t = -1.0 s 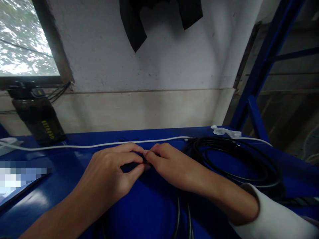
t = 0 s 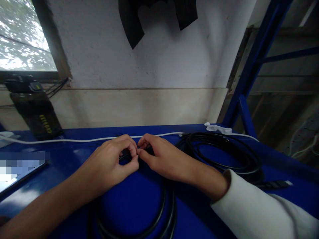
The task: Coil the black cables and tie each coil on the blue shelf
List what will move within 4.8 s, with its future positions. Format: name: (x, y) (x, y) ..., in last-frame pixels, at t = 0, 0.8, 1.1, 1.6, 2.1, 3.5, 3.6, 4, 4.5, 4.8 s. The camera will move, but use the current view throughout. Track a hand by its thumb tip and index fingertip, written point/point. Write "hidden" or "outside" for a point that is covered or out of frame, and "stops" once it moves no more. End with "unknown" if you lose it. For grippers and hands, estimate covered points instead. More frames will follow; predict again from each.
small coiled black cable: (133, 198) (132, 205) stops
left hand: (135, 157)/(135, 158) (136, 148)/(135, 154) (135, 147)/(137, 148) (136, 147)/(138, 146) (136, 147)/(136, 144) (137, 147)/(134, 148) (137, 147)/(137, 147) (139, 149)/(139, 146) (138, 155)/(138, 146) (137, 152)/(136, 146)
right hand: (140, 151)/(136, 152) (137, 152)/(134, 155) (136, 151)/(134, 153) (135, 151)/(132, 152) (134, 149)/(134, 152) (136, 154)/(133, 154) stops

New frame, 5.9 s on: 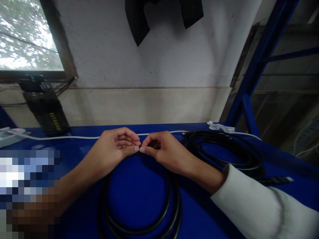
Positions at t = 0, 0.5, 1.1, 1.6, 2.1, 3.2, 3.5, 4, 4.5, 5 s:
left hand: (143, 149)/(140, 143) (146, 148)/(140, 145) (146, 145)/(141, 144) (144, 149)/(144, 150) (143, 145)/(141, 144) (142, 144)/(141, 150) (144, 154)/(143, 148) (143, 152)/(143, 146) (140, 154)/(141, 147) (140, 150)/(139, 153)

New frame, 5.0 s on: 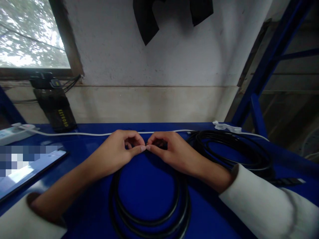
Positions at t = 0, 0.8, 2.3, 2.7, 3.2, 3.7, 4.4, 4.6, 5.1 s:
small coiled black cable: (150, 191) (150, 200) (150, 191) (150, 188) (149, 194) stops
left hand: (147, 149)/(146, 151) (151, 144)/(150, 146) (151, 143)/(152, 145) (150, 143)/(152, 144) (148, 149)/(148, 152) (146, 144)/(147, 148) (146, 146)/(147, 149) (147, 144)/(148, 151) (146, 147)/(147, 150)
right hand: (149, 148)/(146, 151) (145, 151)/(145, 151) (146, 145)/(147, 145) (150, 143)/(149, 145) (152, 145)/(150, 146) (149, 143)/(149, 146) (146, 150)/(144, 150) (147, 151)/(143, 150) (147, 156)/(143, 153)

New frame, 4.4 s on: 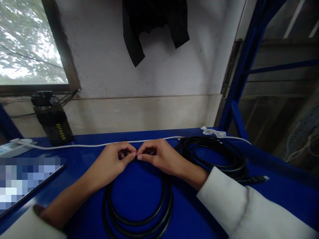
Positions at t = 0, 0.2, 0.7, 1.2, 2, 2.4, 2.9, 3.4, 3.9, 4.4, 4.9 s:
small coiled black cable: (138, 197) (138, 196) (138, 196) (146, 191) (141, 156) (143, 168) (146, 185) stops
left hand: (137, 153)/(139, 157) (138, 151)/(140, 158) (138, 155)/(139, 158) (139, 153)/(144, 153) (106, 132)/(108, 133) unknown
right hand: (138, 157)/(136, 158) (139, 158)/(135, 158) (139, 163)/(136, 160) (143, 157)/(139, 157) (148, 156)/(143, 152) unknown

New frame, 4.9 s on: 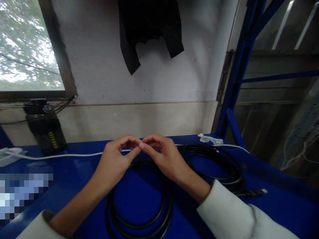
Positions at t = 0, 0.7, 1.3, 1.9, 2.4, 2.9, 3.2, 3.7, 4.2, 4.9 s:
small coiled black cable: (139, 201) (139, 201) (139, 201) (139, 201) (139, 201) (139, 201) (139, 201) (139, 202) (143, 195) (144, 196)
small black twist tie: hidden (142, 146) (143, 147) (140, 147) (138, 150) (138, 154) (138, 155) (144, 167) (144, 209) (143, 215)
left hand: (143, 145)/(142, 145) (143, 146)/(141, 146) (145, 147)/(145, 149) (141, 146)/(141, 150) (142, 150)/(140, 153) (141, 155)/(139, 156) (140, 153)/(139, 153) (138, 219)/(139, 205) outside/(143, 235) (141, 234)/(147, 227)
right hand: (138, 144)/(139, 145) (141, 144)/(142, 147) (142, 144)/(145, 147) (142, 146)/(144, 150) (135, 155)/(138, 151) (135, 161)/(134, 154) (135, 164)/(133, 155) (139, 175)/(141, 164) (137, 225)/(138, 203) (136, 231)/(136, 214)

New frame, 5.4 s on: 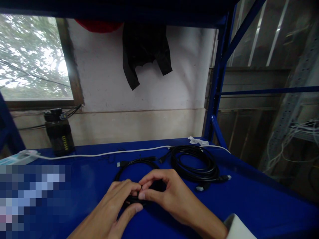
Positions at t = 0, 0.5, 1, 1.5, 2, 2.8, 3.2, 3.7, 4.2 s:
small coiled black cable: (140, 181) (138, 180) (137, 180) (135, 181) stops
left hand: (138, 205)/(142, 194) (136, 208)/(140, 188) (137, 201)/(140, 193) (137, 201)/(139, 195) (137, 200)/(138, 193) (135, 200)/(139, 191) (134, 198)/(139, 190) (135, 195)/(140, 188) (138, 199)/(144, 195)
right hand: (136, 195)/(137, 189) (138, 194)/(136, 187) (137, 196)/(138, 189) (137, 200)/(136, 194) (138, 199)/(136, 195) (136, 203)/(131, 196) (138, 200)/(130, 193) (139, 196)/(138, 189) (143, 199)/(140, 195)

